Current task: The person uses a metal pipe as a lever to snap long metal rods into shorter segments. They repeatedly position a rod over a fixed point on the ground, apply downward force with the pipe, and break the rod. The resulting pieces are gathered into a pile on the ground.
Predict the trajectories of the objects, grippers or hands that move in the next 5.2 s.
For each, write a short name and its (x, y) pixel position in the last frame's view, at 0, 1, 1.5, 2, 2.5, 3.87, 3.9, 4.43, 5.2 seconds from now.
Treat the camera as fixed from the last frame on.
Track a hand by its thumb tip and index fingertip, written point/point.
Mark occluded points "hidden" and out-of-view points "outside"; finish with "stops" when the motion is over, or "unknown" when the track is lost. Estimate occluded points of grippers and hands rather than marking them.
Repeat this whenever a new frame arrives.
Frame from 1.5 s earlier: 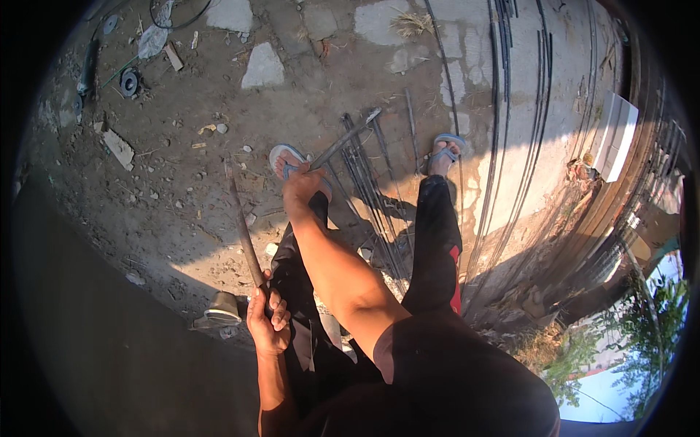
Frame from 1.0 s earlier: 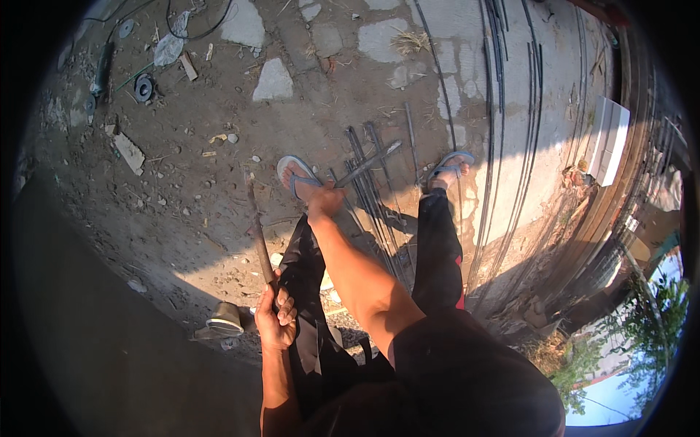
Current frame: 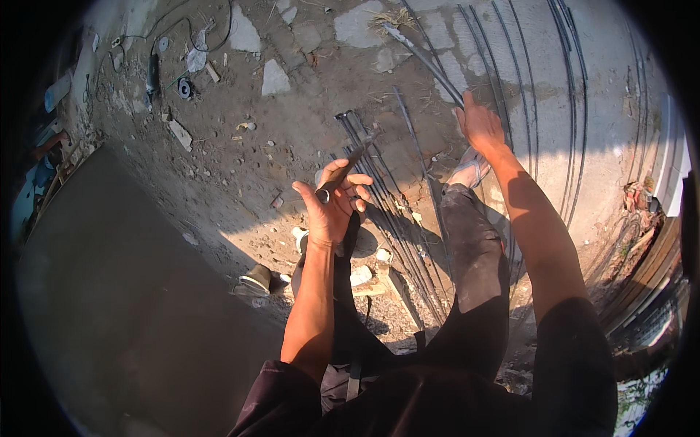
rusty rebar bending lever: (345, 172) (325, 110) (319, 86) (317, 82) (314, 98) (307, 124) (308, 124) (314, 123) (328, 136)
dark gray metal pipe: (429, 64) (455, 62) stops
short steel rebar rod: (422, 169) (409, 146) (412, 148) (414, 150) (417, 151) (419, 161) (418, 160) (410, 160) (417, 170)
left hand: (304, 174)/(345, 163) (289, 86)/(313, 97) (266, 76)/(272, 75) (263, 77)/(271, 76) (263, 74)/(284, 79) (252, 93)/(270, 105) (255, 90)/(273, 103) (271, 92)/(285, 107) (319, 107)/(325, 125)
right hand: (459, 110)/(468, 104) (402, 122)/(410, 119) (405, 121)/(414, 119) (405, 122)/(413, 119) (405, 119)/(413, 122) (408, 129)/(411, 133) (408, 128)/(412, 132) (400, 132)/(404, 135) (409, 145)/(417, 142)

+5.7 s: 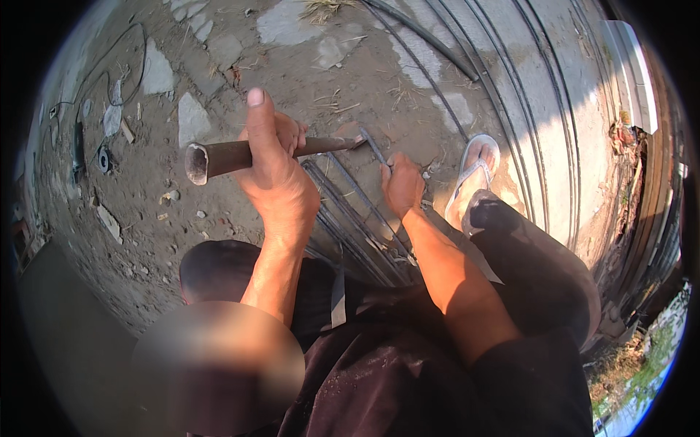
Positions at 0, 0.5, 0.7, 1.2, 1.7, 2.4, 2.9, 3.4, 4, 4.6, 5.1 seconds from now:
rusty rebar bending lever: (304, 147) (287, 150) (273, 149) (295, 153) (298, 133) (318, 153) (340, 156) (337, 155) (337, 140) (296, 150) (322, 147)
short steel rebar rod: (411, 199) (411, 196) (415, 203) (408, 199) (395, 201) (402, 200) (400, 200) (403, 198) (400, 197) (361, 246) (369, 206)
left hand: (251, 93)/(270, 154) (239, 82)/(250, 147) (228, 78)/(242, 141) (261, 84)/(278, 144) (299, 60)/(292, 117) (273, 93)/(282, 153) (290, 99)/(305, 160) (300, 95)/(305, 154) (310, 46)/(324, 96) (257, 29)/(279, 77) (300, 33)/(318, 78)
right hand: (384, 168)/(394, 165) (385, 163)/(394, 167) (387, 163)/(384, 168) (383, 165)/(387, 164) (377, 170)/(376, 170) (380, 170)/(380, 172) (376, 167)/(379, 166) (374, 168)/(380, 166) (376, 165)/(383, 161) (445, 13)/(455, 26) (408, 6)/(423, 7)

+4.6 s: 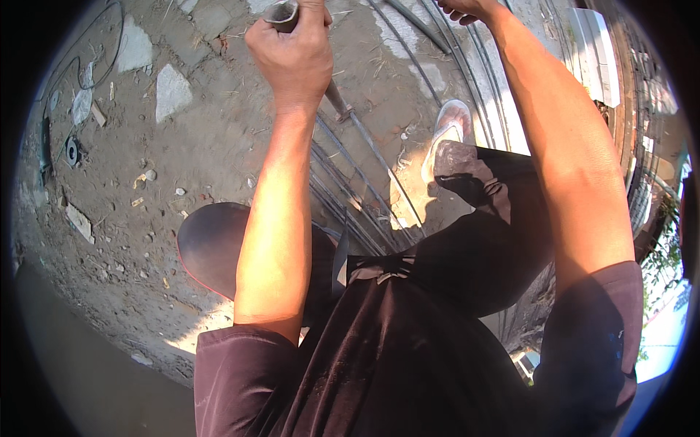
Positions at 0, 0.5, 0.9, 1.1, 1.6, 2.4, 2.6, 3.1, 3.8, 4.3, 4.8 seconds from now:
rusty rebar bending lever: (329, 90) (358, 86) (374, 64) (381, 56) (392, 45) (393, 69) (385, 70) (382, 66) (357, 3) (390, 98) outside
dark gray metal pipe: (416, 22) (416, 22) outside outside (349, 3) (309, 35) (310, 31) (315, 31) outside (435, 59) (467, 125)
short steel rebar rod: (389, 175) (397, 138) (430, 100) (438, 88) (437, 76) (431, 107) (432, 112) (433, 112) (413, 119) hidden hidden
left hand: outside/(319, 26) outside/(355, 31) outside/(346, 23) outside/(341, 9) outside outside outside/(351, 3) outside/(356, 0) outside outside outside
right hand: outside/(441, 6) outside outside outside outside outside outside outside outside outside (463, 100)/(474, 99)

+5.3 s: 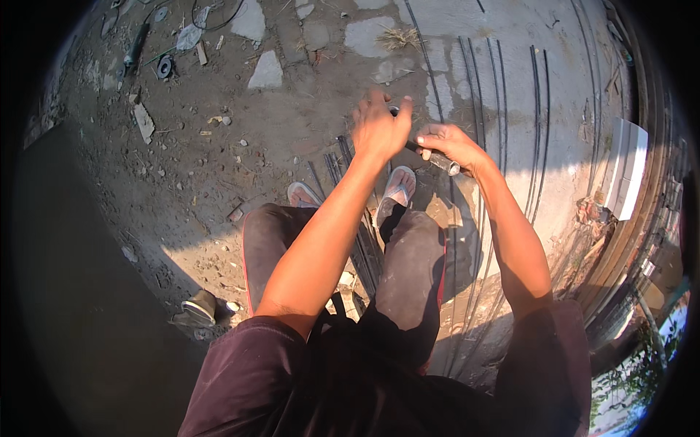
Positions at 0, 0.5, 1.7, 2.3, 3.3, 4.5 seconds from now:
rusty rebar bending lever: (396, 114) (379, 140) (380, 151) (390, 176) (359, 192) (371, 145)
dark gray metal pipe: (429, 154) (418, 176) (399, 188) (495, 151) hidden (446, 173)
short steel rebar rod: hidden hidden hidden (392, 239) (391, 242) (399, 208)
left hand: (406, 102)/(383, 101) (386, 124)/(384, 128) (376, 144)/(386, 141) (400, 197)/(390, 198) (364, 213)/(374, 208) (381, 137)/(366, 137)
right hand: (424, 142)/(413, 139) (407, 179)/(404, 186) (402, 226)/(409, 233) (483, 179)/(488, 191) (440, 403)/(440, 408) (477, 183)/(484, 175)

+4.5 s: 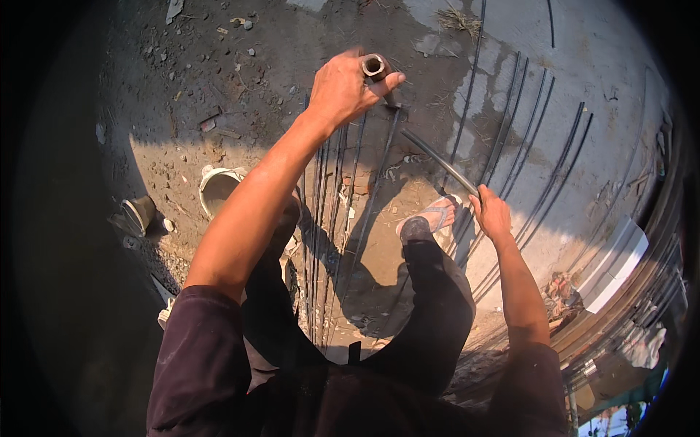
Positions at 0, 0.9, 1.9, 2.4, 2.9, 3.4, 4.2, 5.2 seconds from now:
rusty rebar bending lever: (381, 82) (340, 23) (335, 17) (334, 9) (312, 12) (315, 8) (317, 9) (326, 16)
dark gray metal pipe: (446, 166) (424, 120) (430, 99) (478, 49) stops
short steel rebar rod: (376, 186) (375, 162) (375, 162) (375, 162) (339, 147) (298, 150) (298, 150) (333, 156)
hooked steel rebar rod: (354, 180) (354, 180) (354, 180) (354, 180) (354, 180) (354, 180) (354, 180) (335, 155)
bunch of hooked rebar rods: (337, 180) (337, 180) (337, 180) (337, 180) (337, 180) (299, 145) (326, 151) (339, 154)
left hand: (397, 76)/(379, 73) outside outside outside outside outside outside outside
right hand: (471, 198)/(482, 193) (455, 130)/(472, 128) (464, 118)/(479, 119) (414, 122)/(430, 125) (367, 120)/(384, 123) (340, 87)/(364, 87) (361, 93)/(392, 97) (363, 84)/(387, 89)

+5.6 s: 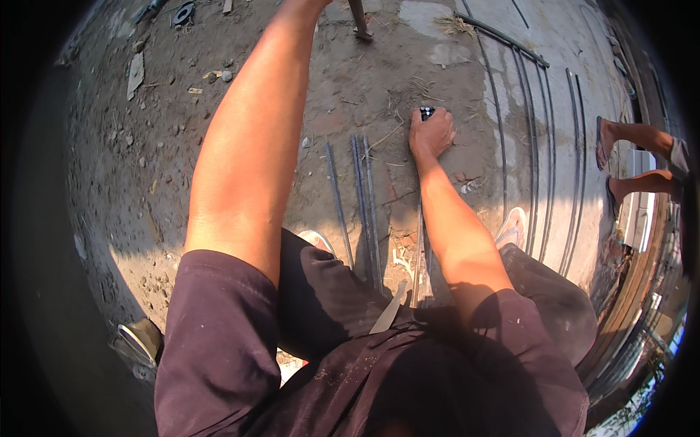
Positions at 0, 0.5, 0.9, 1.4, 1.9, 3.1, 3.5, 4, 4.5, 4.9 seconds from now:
rusty rebar bending lever: (355, 11) (345, 11) (352, 13) (346, 10) (348, 19) (331, 43) (337, 36) (365, 4) outside (354, 22)
short steel rebar rod: (427, 202) (456, 204) (463, 196) stops
hooked steel rebar rod: (423, 202) (454, 204) (459, 195) stops
bunch of hooked rebar rods: (420, 202) (451, 204) (456, 195) stops
bunch of straight rebar rods: (364, 208) (364, 208) (366, 210) (365, 212) (394, 212) (388, 217) (388, 217) (387, 209) (381, 209) (381, 209)
straight steel rebar rod: (338, 203) (338, 203) (338, 203) (338, 203) (338, 203) (356, 216) (363, 212) stops
right hand: (420, 110)/(437, 114) (459, 128)/(476, 126) (373, 180)/(387, 182) (352, 196)/(376, 188) (391, 191)/(412, 188) (351, 182)/(367, 175) (397, 169)/(409, 170) (385, 183)/(401, 181) (398, 162)/(407, 163) (415, 156)/(400, 167)

